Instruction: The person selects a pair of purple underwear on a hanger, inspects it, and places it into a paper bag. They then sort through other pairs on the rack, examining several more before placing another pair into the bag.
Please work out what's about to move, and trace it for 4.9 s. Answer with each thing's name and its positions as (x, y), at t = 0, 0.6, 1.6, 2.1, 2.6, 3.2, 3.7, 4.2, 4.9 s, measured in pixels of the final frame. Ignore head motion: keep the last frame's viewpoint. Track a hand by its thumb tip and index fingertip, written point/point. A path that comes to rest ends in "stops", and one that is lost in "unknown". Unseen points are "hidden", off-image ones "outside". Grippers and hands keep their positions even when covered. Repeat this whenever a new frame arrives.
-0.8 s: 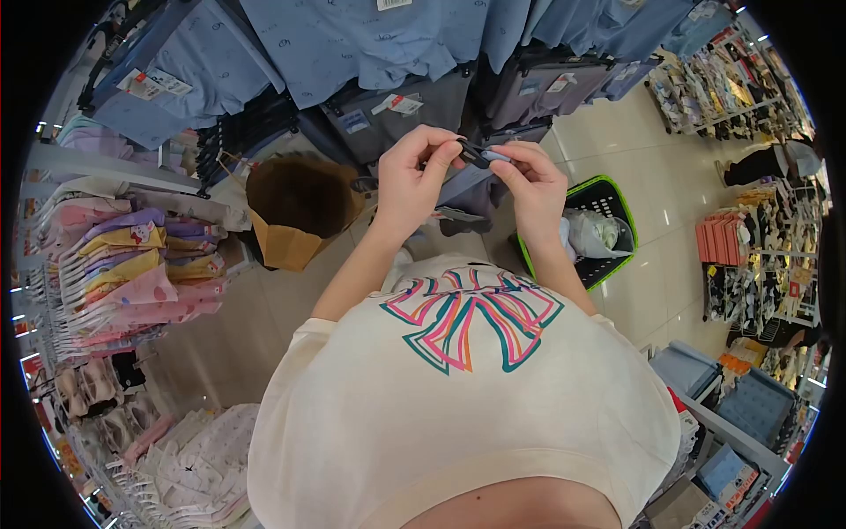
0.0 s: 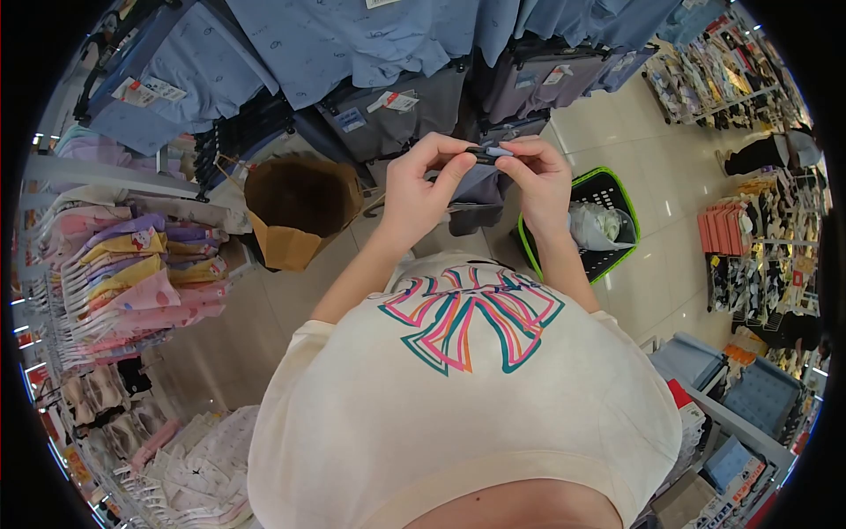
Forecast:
blue and purple underwear on a black hanger: (477, 186) (462, 179) (434, 170) (430, 160) (391, 111) (382, 111) (380, 111) (393, 115) (384, 115)
left hand: (466, 158)/(466, 151) (383, 144)/(371, 127) (381, 165)/(385, 167) (398, 47)/(404, 36) (385, 50)/(390, 40) (389, 53)/(391, 49) (381, 52)/(380, 49) (366, 77)/(361, 64) (296, 221)/(290, 219)
right hand: (498, 163)/(506, 149) (548, 146)/(544, 135) (464, 123)/(465, 113) (443, 113)/(447, 109) (401, 66)/(407, 63) (395, 71)/(404, 69) (394, 68)/(402, 66) (394, 71)/(403, 69) (370, 190)/(366, 184)

